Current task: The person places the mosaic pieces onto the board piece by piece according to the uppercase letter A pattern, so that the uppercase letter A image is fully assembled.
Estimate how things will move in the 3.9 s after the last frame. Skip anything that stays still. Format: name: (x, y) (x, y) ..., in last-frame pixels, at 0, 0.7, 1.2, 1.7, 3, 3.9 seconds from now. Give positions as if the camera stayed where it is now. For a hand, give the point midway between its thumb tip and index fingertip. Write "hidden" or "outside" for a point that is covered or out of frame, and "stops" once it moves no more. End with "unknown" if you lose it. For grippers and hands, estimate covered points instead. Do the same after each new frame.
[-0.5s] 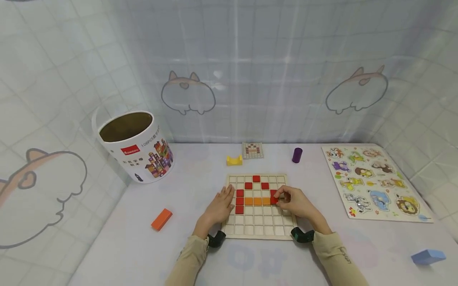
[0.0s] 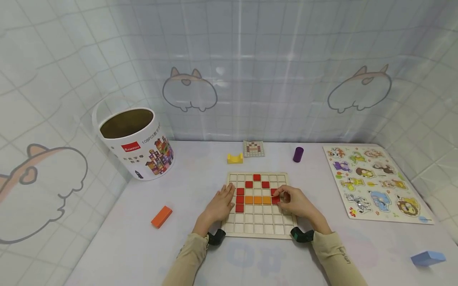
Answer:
red square mosaic tile: hidden (301, 211) (300, 210) (299, 207) (279, 208) (277, 209)
right hand: (272, 202) (296, 201) (296, 210) (297, 208) (277, 211) (273, 211)

